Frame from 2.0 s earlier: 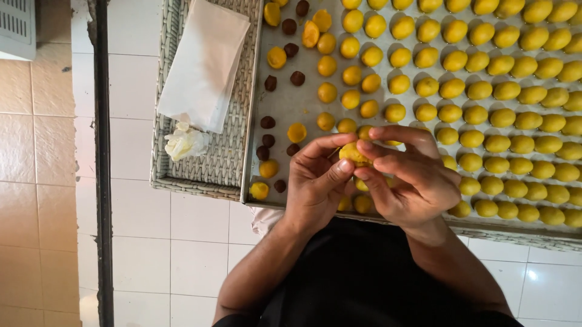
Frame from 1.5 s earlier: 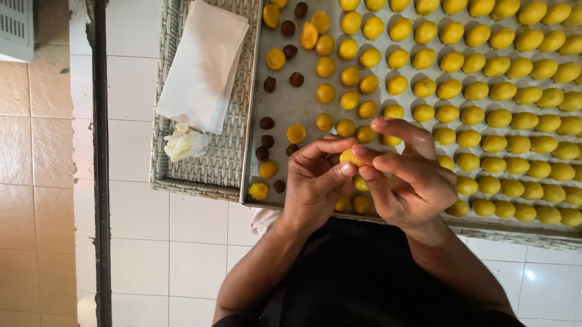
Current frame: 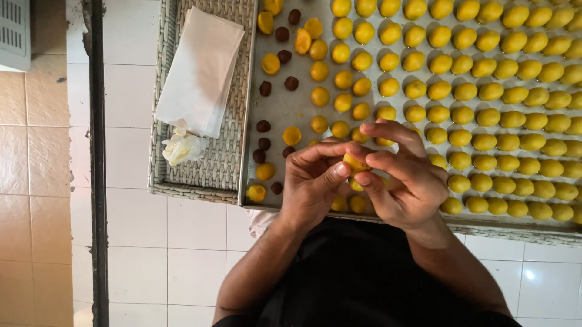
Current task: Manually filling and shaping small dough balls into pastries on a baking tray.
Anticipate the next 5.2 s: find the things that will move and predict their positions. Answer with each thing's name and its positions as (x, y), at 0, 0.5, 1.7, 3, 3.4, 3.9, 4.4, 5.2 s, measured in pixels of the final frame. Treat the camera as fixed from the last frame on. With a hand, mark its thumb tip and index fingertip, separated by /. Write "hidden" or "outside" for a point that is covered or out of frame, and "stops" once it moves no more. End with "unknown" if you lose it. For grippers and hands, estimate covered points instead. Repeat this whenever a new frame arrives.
yellow dough ball: (356, 162) (354, 160) (366, 182) (338, 167) (372, 163) (374, 168) (350, 166) (358, 172)
left hand: (347, 167)/(350, 148) (347, 169)/(346, 149) (347, 179)/(357, 164) (325, 167)/(327, 153) (365, 172)/(362, 149) (364, 170)/(354, 158) (355, 173)/(347, 157) (352, 188)/(350, 164)
right hand: (360, 175)/(367, 155) (355, 174)/(372, 157) (361, 194)/(389, 185) (338, 185)/(363, 165) (383, 171)/(404, 168) (373, 179)/(400, 157) (361, 172)/(381, 163) (366, 181)/(387, 166)

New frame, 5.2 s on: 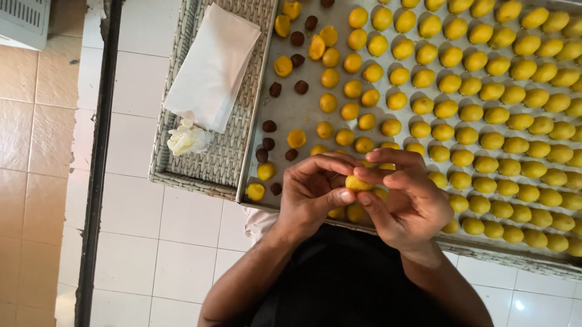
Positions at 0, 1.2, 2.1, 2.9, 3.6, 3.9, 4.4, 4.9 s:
yellow dough ball: (358, 182) (355, 180) (353, 183) (349, 181) (312, 196) (269, 237) (204, 308) (243, 264)
left hand: (350, 197)/(350, 173) (352, 195)/(351, 163) (343, 183)/(343, 164) (347, 189)/(342, 168) (296, 207)/(292, 186) (257, 240)/(263, 221) (200, 301)/(200, 275) (245, 265)/(247, 242)
right hand: (365, 192)/(387, 178) (351, 201)/(379, 178) (351, 196)/(376, 185) (352, 189)/(378, 192) (317, 203)/(339, 209) (269, 252)/(284, 242) outside/(198, 323) (242, 282)/(254, 270)

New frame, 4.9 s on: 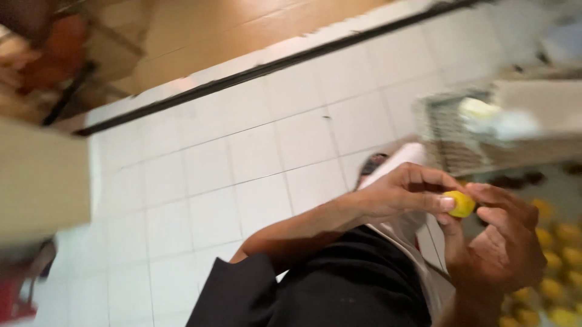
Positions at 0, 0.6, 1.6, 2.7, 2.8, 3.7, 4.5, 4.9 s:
yellow dough ball: (459, 203) (548, 244) outside outside outside outside outside outside
left hand: (449, 206)/(467, 199) (550, 229)/(556, 246) (569, 264)/outside outside outside outside outside outside
right hand: (452, 209)/(483, 216) (542, 250)/(568, 265) (577, 271)/outside outside outside outside outside outside

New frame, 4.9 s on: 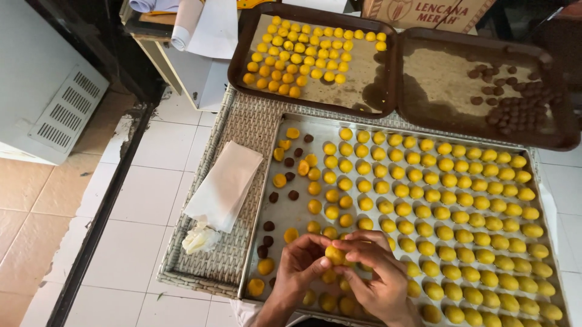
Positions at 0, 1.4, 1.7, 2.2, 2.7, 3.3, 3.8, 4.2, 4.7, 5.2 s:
yellow dough ball: (336, 255) (329, 253) (327, 248) (328, 263) (339, 268) (362, 265) (362, 261) (351, 256) (348, 253) (344, 252)
left hand: (330, 257)/(333, 246) (320, 253)/(324, 247) (318, 253)/(315, 242) (322, 269)/(317, 251) (331, 270)/(329, 252) (351, 266)/(357, 255) (355, 264)/(361, 253) (343, 256)/(354, 247) (345, 257)/(350, 242) (341, 257)/(346, 245)
right hand: (338, 264)/(347, 259) (331, 268)/(339, 255) (334, 262)/(348, 258) (333, 277)/(355, 272) (332, 279)/(354, 270) (352, 276)/(375, 265) (352, 268)/(376, 256) (352, 266)/(372, 255) (357, 259)/(378, 253) (361, 258)/(377, 253)

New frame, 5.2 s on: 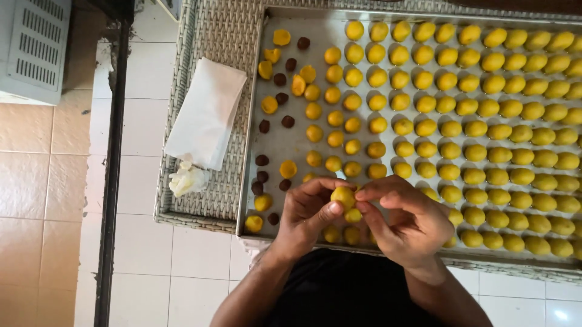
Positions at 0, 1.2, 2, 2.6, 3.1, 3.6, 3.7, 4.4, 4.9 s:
yellow dough ball: (343, 198) (342, 199) (340, 197) (341, 195) (339, 197) (340, 201) (340, 201) (332, 194) (333, 193)
left hand: (340, 204)/(347, 188) (336, 203)/(347, 185) (333, 201)/(348, 185) (336, 197)/(346, 176) (330, 195)/(343, 183) (339, 203)/(346, 189) (339, 203)/(346, 189) (338, 203)/(330, 180) (346, 203)/(328, 180)
right hand: (364, 205)/(384, 200) (354, 206)/(377, 199) (360, 198)/(369, 205) (353, 193)/(364, 203) (359, 195)/(372, 197) (357, 197)/(371, 195) (359, 196)/(371, 194) (358, 195)/(378, 189) (353, 194)/(370, 189)

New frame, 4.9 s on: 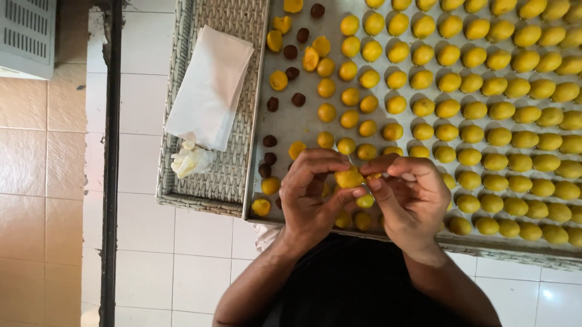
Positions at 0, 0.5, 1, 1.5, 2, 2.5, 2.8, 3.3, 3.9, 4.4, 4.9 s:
yellow dough ball: (349, 177) (348, 174) (349, 170) (343, 172) (350, 176) (352, 176) (354, 178) (351, 175) (351, 173) (350, 169) (346, 166)
left hand: (365, 188)/(345, 163) (355, 187)/(339, 161) (344, 181)/(341, 153) (336, 177)/(335, 159) (337, 172)/(340, 159) (364, 190)/(354, 156) (359, 185)/(357, 157) (357, 185)/(352, 155) (356, 176)/(355, 153) (344, 168)/(349, 150) (332, 164)/(344, 149)
right hand: (369, 178)/(388, 173) (375, 184)/(397, 181) (368, 188)/(388, 188) (379, 184)/(402, 186) (371, 183)/(396, 175) (359, 184)/(384, 175) (362, 187)/(386, 176) (358, 189)/(381, 181) (357, 176)/(372, 185) (371, 174)/(383, 181) (367, 177)/(385, 183)

